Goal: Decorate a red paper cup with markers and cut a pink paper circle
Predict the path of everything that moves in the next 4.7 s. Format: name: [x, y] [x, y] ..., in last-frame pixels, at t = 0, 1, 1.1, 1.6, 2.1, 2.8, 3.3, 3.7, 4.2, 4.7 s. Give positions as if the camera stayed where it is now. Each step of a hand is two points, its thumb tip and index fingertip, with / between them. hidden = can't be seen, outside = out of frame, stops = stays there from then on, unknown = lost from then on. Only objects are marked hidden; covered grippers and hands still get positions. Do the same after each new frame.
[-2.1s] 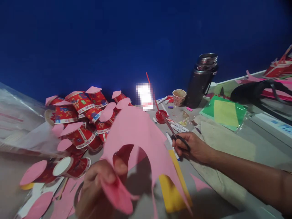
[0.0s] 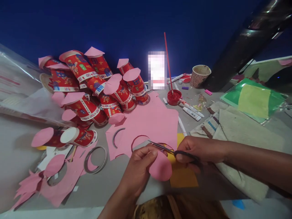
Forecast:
pink paper circle: [160, 167] [170, 179] [171, 181] [172, 136] [158, 131] [155, 123] [148, 120] [149, 120] [153, 131] [160, 129]
black-handled scissors: [174, 153] [190, 144] [186, 150] [190, 123] [185, 114] [187, 113] [182, 118] [182, 117] [173, 142] [179, 141]
right hand: [172, 165]/[188, 168] [178, 157]/[183, 157] [180, 162]/[182, 161] [181, 139]/[176, 134] [182, 133]/[180, 130] [179, 128]/[182, 127] [177, 130]/[184, 129] [178, 129]/[185, 127] [176, 151]/[181, 148] [179, 134]/[180, 130]

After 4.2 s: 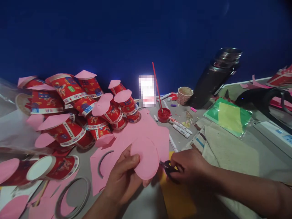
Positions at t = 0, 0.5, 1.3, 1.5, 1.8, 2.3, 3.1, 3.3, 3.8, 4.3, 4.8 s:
pink paper circle: [145, 158] [152, 152] [153, 149] [155, 152] [162, 157] [165, 152] [167, 154] [167, 154] [167, 157] [167, 160] [166, 163]
black-handled scissors: [166, 167] [173, 167] stops
left hand: [144, 154]/[145, 153] [152, 148]/[152, 141] [156, 147]/[153, 148] [158, 148]/[156, 149] [162, 154]/[158, 155] [166, 155]/[162, 154] [166, 155]/[161, 157] [165, 155]/[161, 158] [167, 157]/[163, 164] [171, 161]/[169, 166] [173, 166]/[170, 172]
right hand: [170, 174]/[175, 170] [172, 154]/[172, 148] [176, 142]/[175, 138] [173, 149]/[167, 137] [171, 165]/[167, 158] [171, 154]/[171, 151] [171, 158]/[171, 154] [171, 158]/[172, 155] [171, 160]/[173, 159] [171, 156]/[175, 162] [171, 159]/[176, 166]

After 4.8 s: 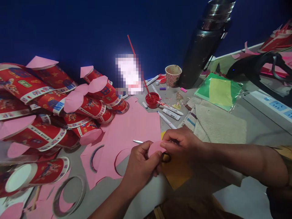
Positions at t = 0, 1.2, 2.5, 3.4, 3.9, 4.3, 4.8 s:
pink paper circle: [156, 149] [161, 149] [160, 144] [114, 129] [116, 130] [130, 135] [133, 136]
black-handled scissors: [163, 156] [163, 156] [163, 156] [152, 146] [154, 138] [154, 152] [155, 152]
left hand: [163, 151]/[161, 156] [162, 154]/[160, 161] [156, 143]/[157, 155] [113, 131]/[113, 133] [111, 134]/[112, 132] [125, 138]/[120, 145] [128, 139]/[124, 147]
right hand: [161, 144]/[167, 149] [165, 152]/[157, 146] [165, 145]/[157, 141] [164, 150]/[166, 150] [163, 162]/[163, 154] [159, 166]/[164, 161] [161, 164]/[165, 163]

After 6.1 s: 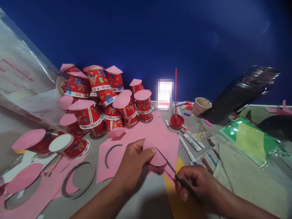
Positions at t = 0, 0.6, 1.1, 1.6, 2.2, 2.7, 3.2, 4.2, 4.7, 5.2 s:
pink paper circle: [156, 150] [156, 150] [156, 151] [157, 151] [147, 136] [155, 136] [165, 145] [180, 161] [182, 172] [179, 164]
black-handled scissors: [177, 175] [176, 175] [176, 175] [176, 175] [177, 165] [167, 173] [172, 177] stops
left hand: [158, 149]/[159, 153] [159, 149]/[160, 158] [160, 149]/[160, 157] [160, 150]/[159, 159] [150, 137]/[142, 143] [166, 143]/[156, 141] [178, 150]/[166, 151] [178, 154]/[171, 157] [181, 159]/[175, 154] [178, 156]/[170, 159]
right hand: [175, 188]/[177, 196] [175, 188]/[177, 197] [175, 190]/[176, 198] [175, 190]/[177, 198] [179, 185]/[185, 182] [183, 185]/[179, 179] [182, 183]/[181, 177] [184, 156]/[185, 158] [183, 161]/[184, 165] [188, 151]/[188, 162]

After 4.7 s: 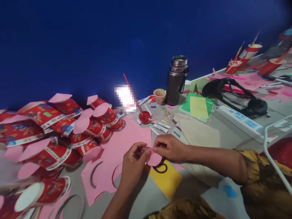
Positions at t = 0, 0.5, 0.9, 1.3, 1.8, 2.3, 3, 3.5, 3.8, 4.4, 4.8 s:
pink paper circle: [154, 157] [150, 153] [151, 152] [151, 150] [149, 153] [138, 144] [138, 146] [138, 148] [139, 149] [139, 148] [139, 146]
white glue tube: [161, 128] [161, 128] [161, 128] [161, 128] [161, 128] [160, 127] [146, 131] [141, 139] [141, 135] [141, 138] [142, 129]
left hand: [150, 149]/[147, 146] [147, 148]/[145, 152] [149, 146]/[146, 151] [147, 147]/[145, 149] [149, 150]/[144, 149] [137, 143]/[134, 141] [135, 149]/[135, 144] stops
right hand: [153, 149]/[155, 151] [153, 140]/[157, 147] [152, 141]/[157, 147] [153, 142]/[155, 143] [152, 146]/[155, 147] [162, 132]/[166, 129] [146, 132]/[145, 132] [139, 142]/[139, 140] [138, 139]/[139, 138] [138, 141]/[138, 139] [139, 134]/[138, 133]

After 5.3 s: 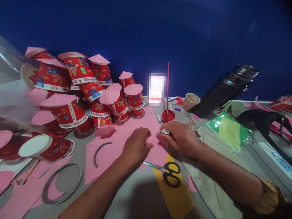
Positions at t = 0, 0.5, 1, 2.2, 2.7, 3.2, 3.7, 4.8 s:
pink paper circle: [152, 144] [152, 144] [152, 144] [152, 144] [152, 145] [151, 147] [165, 140] [159, 155]
white glue tube: [164, 131] [160, 135] [159, 140] [163, 133] [168, 121] [192, 139] [194, 132] [194, 132]
left hand: [147, 144]/[150, 138] [148, 144]/[150, 138] [149, 144]/[149, 137] [149, 144]/[150, 138] [151, 145]/[150, 137] [147, 142]/[147, 143] [158, 139]/[157, 141] [162, 148]/[157, 139]
right hand: [159, 135]/[159, 133] [155, 136]/[155, 134] [154, 140]/[155, 138] [159, 136]/[159, 134] [164, 123]/[163, 120] [192, 144]/[192, 141] [182, 143]/[180, 143] [164, 152]/[164, 155]

